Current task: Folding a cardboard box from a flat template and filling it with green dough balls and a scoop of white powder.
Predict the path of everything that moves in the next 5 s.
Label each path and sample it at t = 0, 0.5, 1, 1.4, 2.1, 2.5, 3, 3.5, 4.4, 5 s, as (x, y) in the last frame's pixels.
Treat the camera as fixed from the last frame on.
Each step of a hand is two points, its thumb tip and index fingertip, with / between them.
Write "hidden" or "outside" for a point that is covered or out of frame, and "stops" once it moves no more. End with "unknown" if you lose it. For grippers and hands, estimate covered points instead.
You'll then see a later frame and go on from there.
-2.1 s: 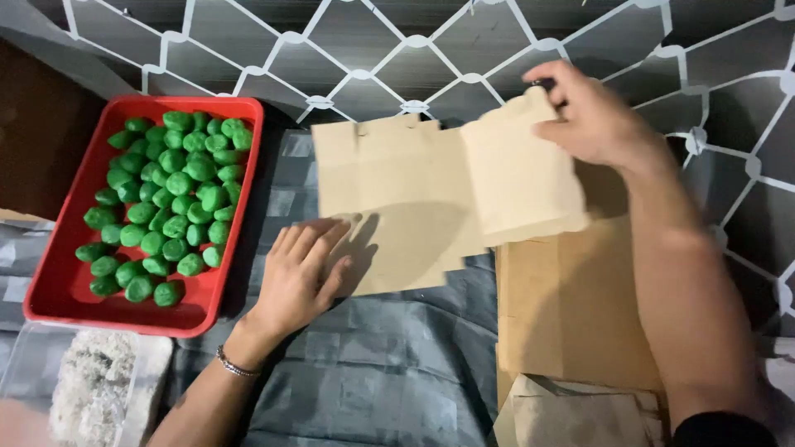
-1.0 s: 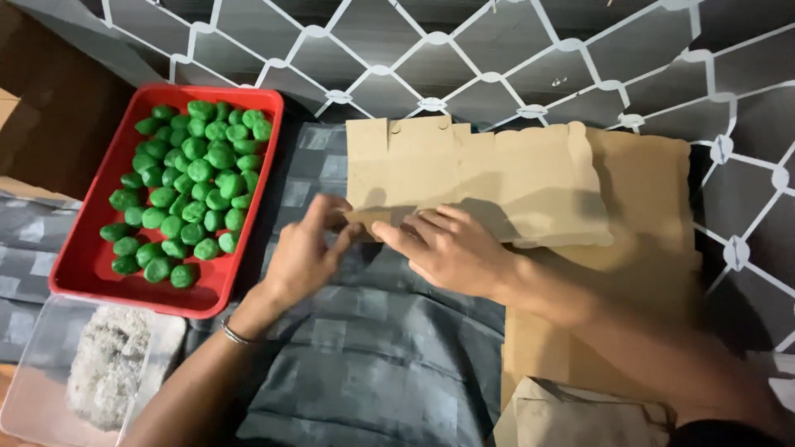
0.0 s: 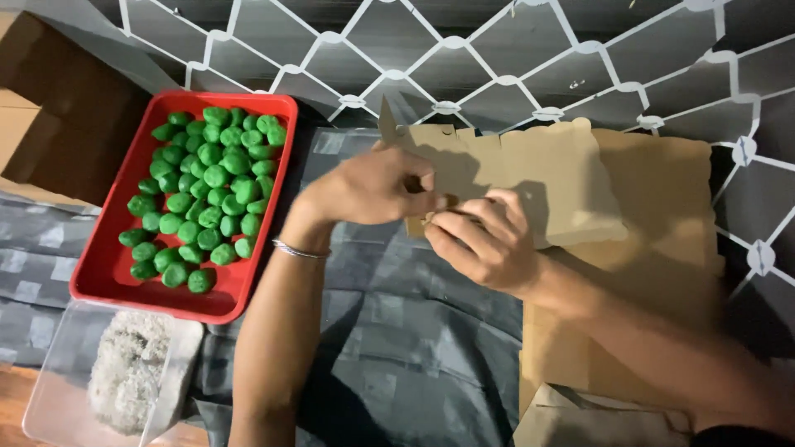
left hand: (439, 204)/(429, 206) (437, 198)/(439, 198) (432, 191)/(433, 199) (421, 196)/(425, 204) (427, 186)/(417, 207) (436, 186)/(422, 203) (425, 189)/(420, 206) (430, 188)/(427, 204) (411, 217)/(430, 186) (431, 234)/(424, 228)
right hand: (431, 218)/(432, 233) (435, 210)/(436, 228) (446, 201)/(443, 222) (431, 209)/(429, 231) (450, 218)/(432, 227) (448, 213)/(439, 232) (426, 224)/(434, 239) (424, 218)/(431, 230) (415, 233)/(430, 238) (427, 232)/(451, 230)

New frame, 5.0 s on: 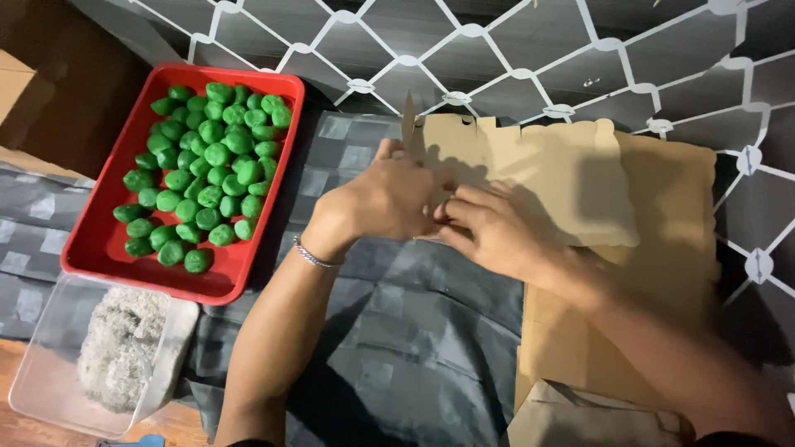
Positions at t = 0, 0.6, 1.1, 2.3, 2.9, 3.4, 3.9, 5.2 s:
brown cardboard box template: (507, 175) (501, 179) (494, 175) (474, 161) (439, 151) (405, 166) (412, 139) (412, 139)
left hand: (438, 227)/(430, 220) (445, 213)/(419, 223) (441, 207)/(416, 222) (444, 211)/(467, 209) (425, 205)/(426, 205) (420, 205)/(418, 216) (435, 192)/(441, 194) (437, 182)/(443, 190)
right hand: (435, 224)/(459, 224) (516, 245)/(525, 229) (504, 210)/(511, 207) (441, 217)/(450, 234) (448, 201)/(434, 202) (442, 206)/(433, 209) (446, 197)/(450, 205) (447, 202)/(457, 220)

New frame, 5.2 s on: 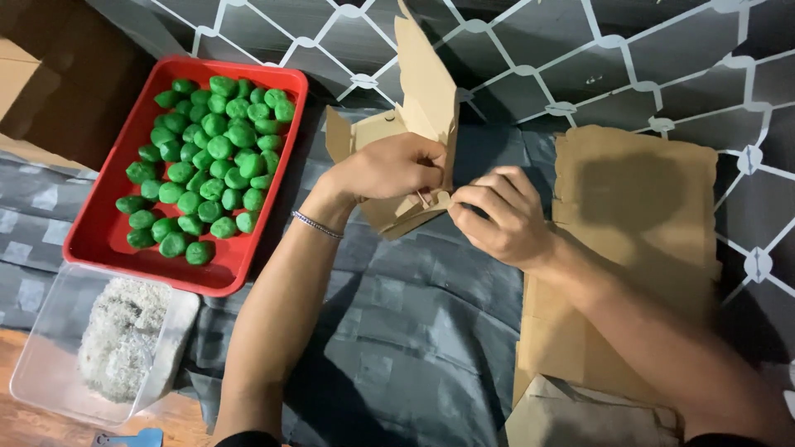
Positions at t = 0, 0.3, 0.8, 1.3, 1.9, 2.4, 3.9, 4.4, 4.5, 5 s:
brown cardboard box template: (414, 132) (415, 131) (414, 134) (411, 135) (406, 133) (401, 132) (382, 124) (383, 140) stops
left hand: (438, 175)/(444, 184) (445, 181)/(441, 189) (445, 186)/(444, 190) (439, 191)/(443, 190) (434, 186)/(434, 193) (446, 189)/(450, 175) (414, 174)/(445, 144) (406, 207)/(402, 213) (399, 205)/(396, 209) (402, 215)/(398, 202)
right hand: (447, 194)/(457, 212) (452, 192)/(457, 215) (452, 201)/(461, 222) (446, 190)/(460, 213) (453, 181)/(454, 196) (459, 180)/(461, 185) (439, 219)/(438, 146) (446, 195)/(458, 184) (446, 190)/(460, 180) (465, 168)/(470, 163)

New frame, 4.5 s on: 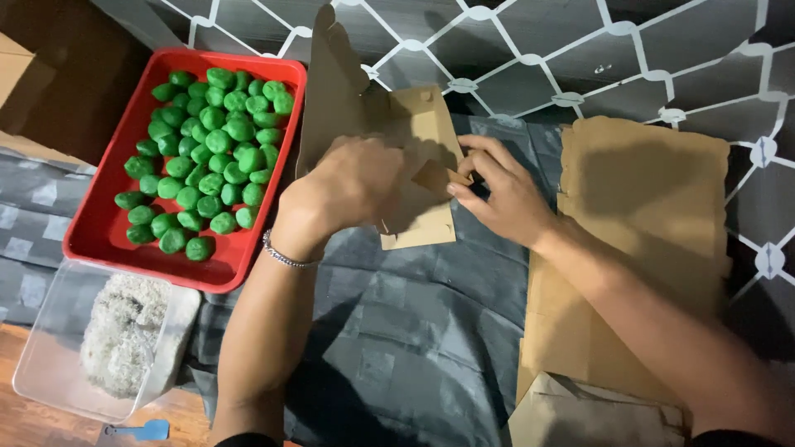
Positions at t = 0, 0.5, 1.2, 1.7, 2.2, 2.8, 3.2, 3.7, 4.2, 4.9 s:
left hand: (400, 201)/(397, 205) (404, 210)/(400, 197) (405, 176)/(405, 175) (422, 179)/(419, 187) (422, 178)/(410, 185) (419, 185)/(418, 168) (425, 200)/(425, 162) (425, 172)/(409, 191) (408, 153)/(403, 176) (412, 170)/(408, 187)
right hand: (449, 185)/(463, 175) (468, 163)/(473, 157) (460, 168)/(465, 168) (457, 174)/(463, 176) (452, 182)/(449, 185) (458, 180)/(459, 175) (460, 173)/(455, 172) (456, 180)/(448, 167) (462, 176)/(458, 179) (462, 171)/(463, 173)

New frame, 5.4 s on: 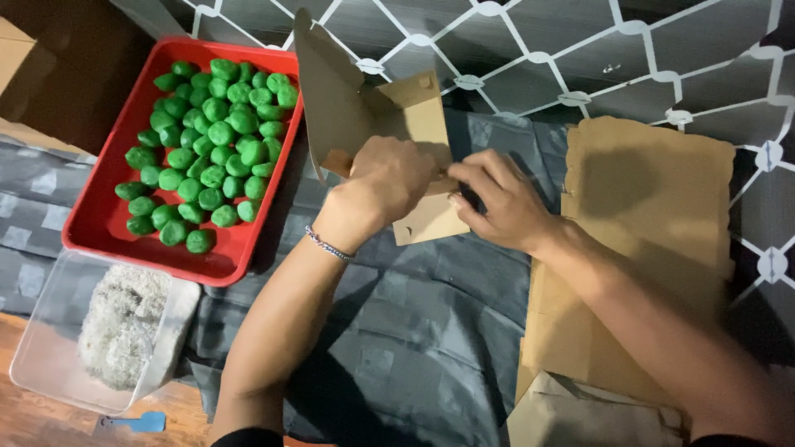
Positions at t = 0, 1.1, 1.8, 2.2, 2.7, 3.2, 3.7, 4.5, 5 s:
brown cardboard box template: (376, 128) (376, 124) (366, 135) (360, 138) (363, 139) (355, 137) (361, 137) stops
left hand: (417, 176)/(410, 192) (430, 176)/(414, 181) (415, 191)/(400, 196) (425, 190)/(404, 199) (434, 189)/(422, 202) (452, 177)/(443, 187) stops
right hand: (453, 193)/(445, 170) (426, 232)/(435, 220) (423, 263)/(435, 243) (444, 214)/(440, 220) (441, 202)/(447, 220) (451, 195)/(473, 226) (454, 194)/(476, 226) (471, 187)/(478, 224) (464, 188)/(481, 223)

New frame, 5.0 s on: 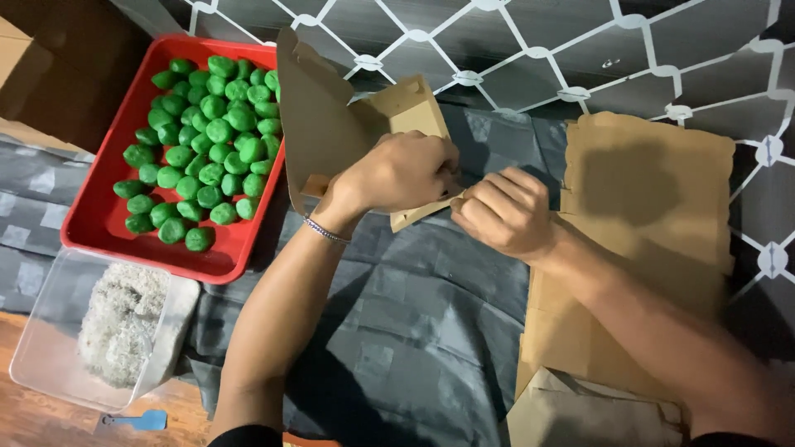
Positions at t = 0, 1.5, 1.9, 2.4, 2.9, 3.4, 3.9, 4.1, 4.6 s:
left hand: (449, 173)/(438, 186) (445, 164)/(445, 171) (443, 163)/(442, 168) (443, 163)/(445, 170) (439, 169)/(445, 174) (446, 180)/(445, 179) (445, 173)/(444, 175) stops
right hand: (463, 183)/(479, 218) (458, 173)/(457, 188) stops

